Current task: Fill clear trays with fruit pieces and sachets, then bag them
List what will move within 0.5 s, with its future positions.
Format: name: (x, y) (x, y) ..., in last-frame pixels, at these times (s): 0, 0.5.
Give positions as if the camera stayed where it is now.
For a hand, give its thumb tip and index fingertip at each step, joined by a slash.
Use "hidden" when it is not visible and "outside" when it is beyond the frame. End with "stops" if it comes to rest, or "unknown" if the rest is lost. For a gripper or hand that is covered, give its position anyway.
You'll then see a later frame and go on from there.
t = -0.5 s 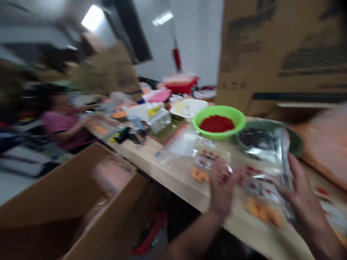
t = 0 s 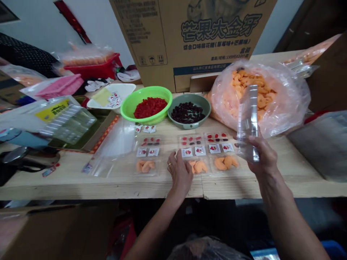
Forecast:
stack of empty clear trays: (249, 123) (222, 143)
clear tray filled with fruit pieces and sachets: (194, 154) (182, 151)
left hand: (187, 164)/(182, 152) (202, 160)/(199, 151)
right hand: (248, 137)/(245, 124) (223, 156)/(221, 131)

